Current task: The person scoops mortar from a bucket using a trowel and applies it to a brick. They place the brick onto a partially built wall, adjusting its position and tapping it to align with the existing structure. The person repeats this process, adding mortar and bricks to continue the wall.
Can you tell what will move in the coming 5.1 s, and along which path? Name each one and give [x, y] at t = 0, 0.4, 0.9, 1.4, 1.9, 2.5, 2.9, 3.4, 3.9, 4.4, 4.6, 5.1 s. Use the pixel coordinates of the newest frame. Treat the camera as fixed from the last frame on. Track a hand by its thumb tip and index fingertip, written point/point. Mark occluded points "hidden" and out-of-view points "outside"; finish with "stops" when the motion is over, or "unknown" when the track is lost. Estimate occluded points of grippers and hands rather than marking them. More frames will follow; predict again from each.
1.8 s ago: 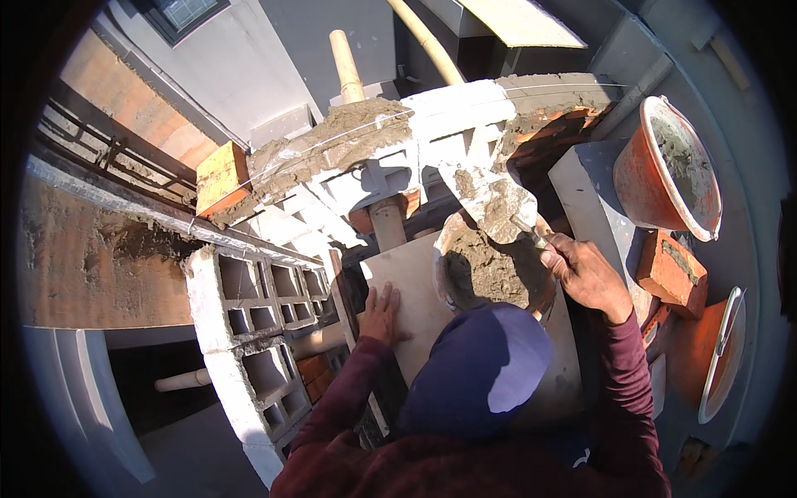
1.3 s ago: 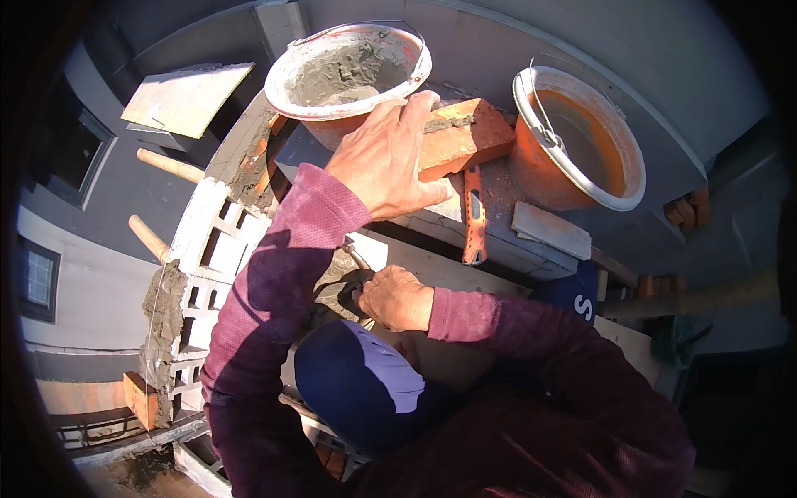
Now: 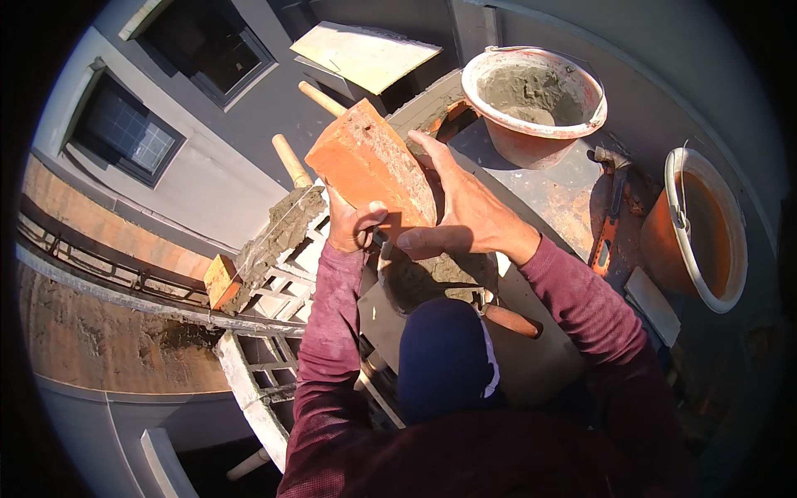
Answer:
steel trowel with wooden handle: [458, 294] [458, 294] [458, 294] [458, 294] [466, 298] [473, 290] [476, 286] [441, 256] [422, 249] [291, 209] [233, 217] hidden
full-size red brick: [372, 168] [278, 171] [241, 199] [262, 215] [264, 219] [269, 221] [256, 232] [276, 224] [258, 231] [248, 239] [249, 241] [247, 252]
left hand: [383, 208]/[351, 149] [298, 217]/[230, 120] [248, 238]/[228, 186] [254, 244]/[236, 197] [269, 250]/[250, 200] [271, 260]/[251, 203] [250, 236]/[238, 206] [249, 259]/[236, 231] [242, 254]/[238, 232] stops
right hand: [404, 252]/[419, 132] [337, 182]/[292, 107] [304, 213]/[274, 166] [487, 295]/[488, 268] [498, 320]/[492, 297] [532, 312]/[522, 296] [552, 321]/[541, 301] [496, 321]/[495, 313] [477, 303]/[482, 295] [402, 249]/[389, 215] [291, 217]/[285, 192] [263, 221]/[258, 211]

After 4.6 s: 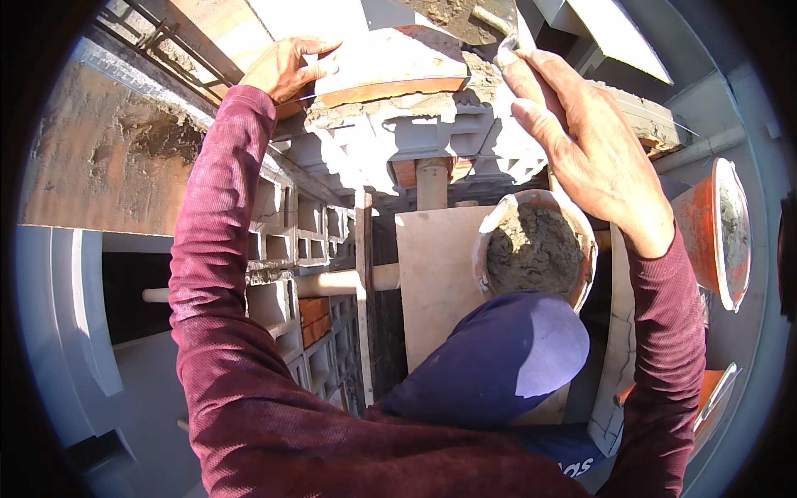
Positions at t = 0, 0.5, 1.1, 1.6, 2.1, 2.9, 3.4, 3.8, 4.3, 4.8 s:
steel trowel with wooden handle: [471, 17] hidden hidden hidden [265, 23] [274, 38] [302, 30] [322, 28] [346, 27] [368, 35]
full-size red brick: [390, 66] [380, 82] [390, 92] [337, 78] [337, 78] [337, 78] [337, 78] [386, 69] [364, 79] [368, 79]
left hand: [332, 67]/[334, 43] [334, 63]/[338, 41] [335, 65]/[339, 45] [284, 60]/[286, 39] [287, 110]/[283, 64] [264, 116]/[271, 76] [264, 113]/[273, 73] [299, 95]/[301, 54] [317, 119]/[311, 68] [328, 112]/[312, 71]
right hand: [526, 106]/[528, 61] [450, 59]/[441, 38] [461, 40]/[462, 38] [429, 16]/outside [348, 44]/[341, 18] [376, 63]/[370, 52] [375, 62]/[366, 45] [418, 8]/outside [372, 76]/[368, 64] [366, 69]/[358, 46]

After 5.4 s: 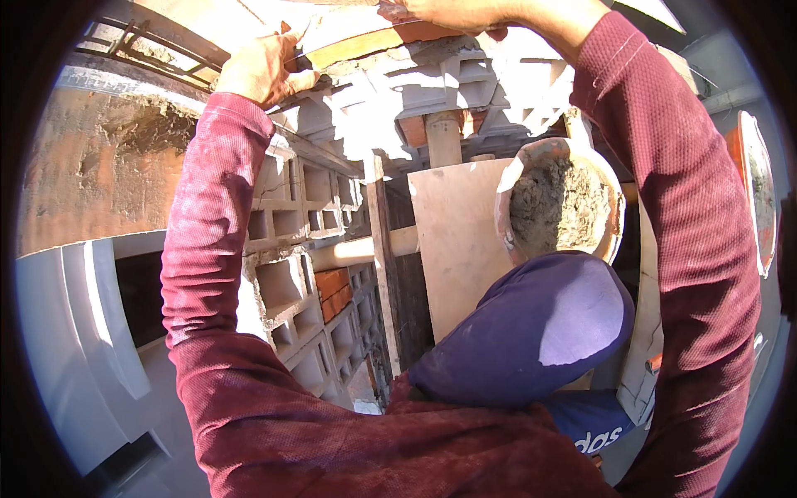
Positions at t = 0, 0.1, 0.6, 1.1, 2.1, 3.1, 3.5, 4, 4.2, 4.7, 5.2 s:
steel trowel with wooden handle: [361, 4] [360, 4] [352, 6] [397, 10] hidden outside outside [220, 15] [240, 17] outside outside
full-size red brick: [376, 30] [362, 39] [380, 36] [378, 38] [350, 36] [364, 37] stops
left hand: [302, 82]/[284, 62] [296, 84]/[276, 69] [305, 85]/[290, 46] [315, 67]/[299, 33] [307, 72]/[299, 40] [236, 79]/[235, 46] [252, 100]/[246, 63] [247, 84]/[249, 70] [245, 86]/[249, 70] [250, 93]/[248, 68] [323, 60]/[316, 38]
right hand: [376, 0]/[383, 0] outside [400, 5]/[428, 17] [434, 4]/outside outside outside [357, 8]/outside [302, 31]/[294, 12] [301, 23]/[302, 13] outside [435, 7]/outside

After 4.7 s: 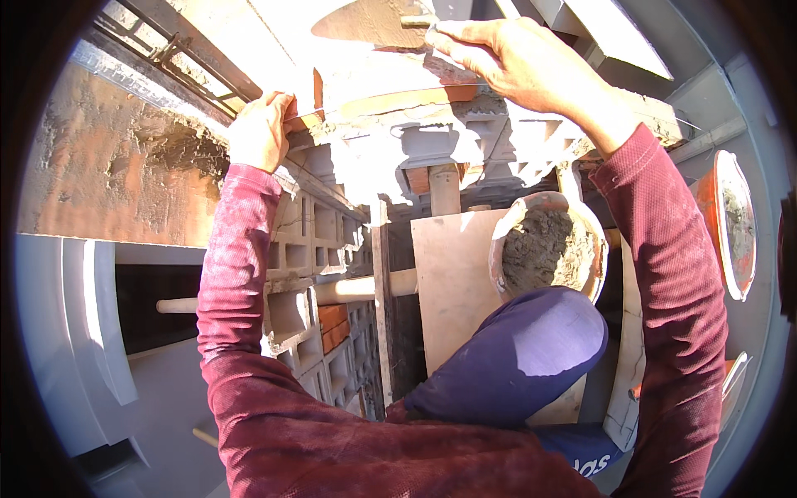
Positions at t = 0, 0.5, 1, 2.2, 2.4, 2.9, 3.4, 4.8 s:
steel trowel with wooden handle: [386, 22] [418, 43] [408, 33] [470, 127] [518, 125] [609, 246] [561, 291] [461, 133]
left hand: [288, 120]/[289, 96] [360, 101]/[355, 79] [364, 103]/[356, 79] [360, 80]/[357, 51] [358, 80]/[357, 48] [470, 284]/[467, 250] [453, 348]/[455, 319] [466, 357]/[464, 326]
right hand: [448, 53]/[441, 36] [469, 73]/[458, 53] [476, 64]/[468, 57] [531, 171]/[528, 157] [576, 172]/[574, 160] [645, 288]/[654, 283] [594, 305]/[606, 310] [530, 177]/[542, 163]

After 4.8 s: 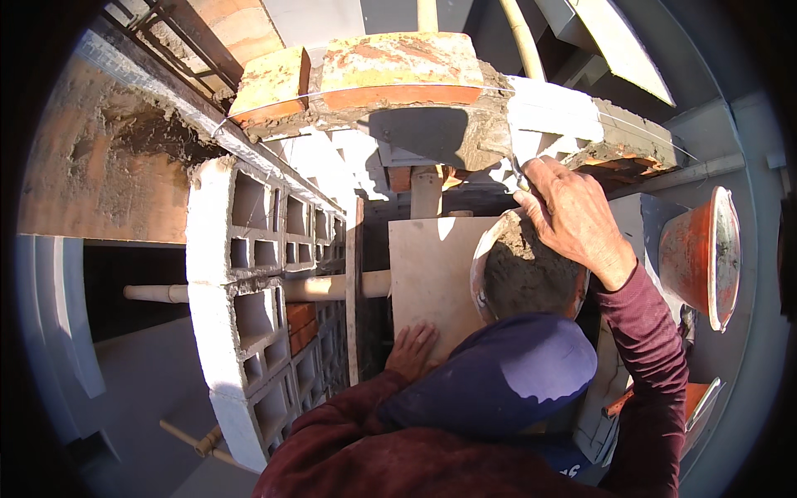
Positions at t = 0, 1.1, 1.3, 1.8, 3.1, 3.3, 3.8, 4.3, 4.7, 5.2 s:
steel trowel with wooden handle: [458, 137] [523, 134] [443, 135] [543, 61] [431, 12] outside [553, 48] [417, 15] [639, 159] [568, 281]
left hand: [437, 363]/[436, 332] [436, 361]/[436, 333] [435, 360]/[434, 332] [390, 145]/[374, 78] [365, 89]/[398, 67] [361, 88]/[390, 65] [384, 88]/[384, 56] [390, 91]/[393, 60] [441, 151]/[444, 101] [469, 200]/[463, 200]
right hand: [527, 193]/[542, 179] [554, 192]/[563, 168] [491, 192]/[498, 167] [592, 146]/[606, 139] [479, 12]/[487, 12] [568, 59]/[576, 49] [607, 123]/[617, 113] [479, 84]/[478, 53] [668, 241]/[674, 211] [569, 318]/[568, 311]

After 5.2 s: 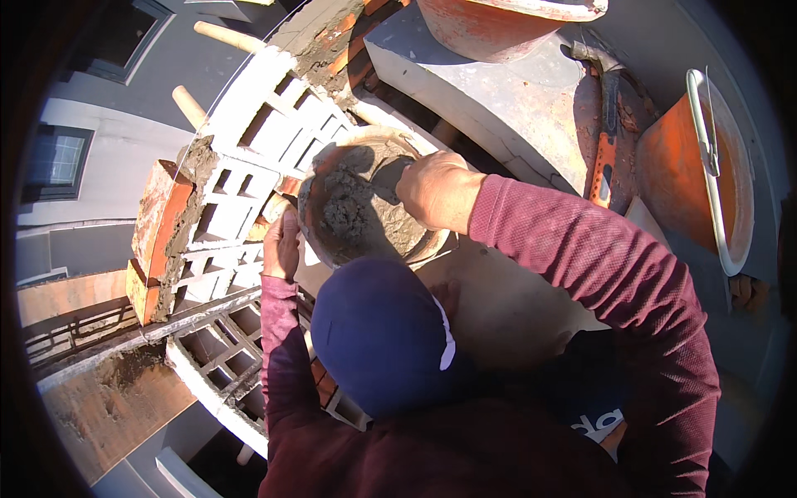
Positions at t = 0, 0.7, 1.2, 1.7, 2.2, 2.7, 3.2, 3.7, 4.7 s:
steel trowel with wooden handle: [384, 182] [393, 180] [392, 184] [402, 181] [399, 189] [389, 188] [409, 172] [314, 210] [391, 184]
clear plastic scoop cup: hidden [663, 176] [676, 155] [747, 131] [338, 235] [307, 255] [553, 16] hidden hidden
left hand: [281, 219]/[289, 217] [670, 144]/[658, 118] [681, 132]/[682, 122] unknown
right hand: [425, 204]/[424, 198] [377, 248]/[377, 243] [375, 249]/[369, 238] [435, 246]/[424, 234] [446, 225]/[441, 218] [442, 228]/[440, 221] [408, 230]/[410, 224] [423, 235]/[415, 214] [439, 208]/[439, 201]

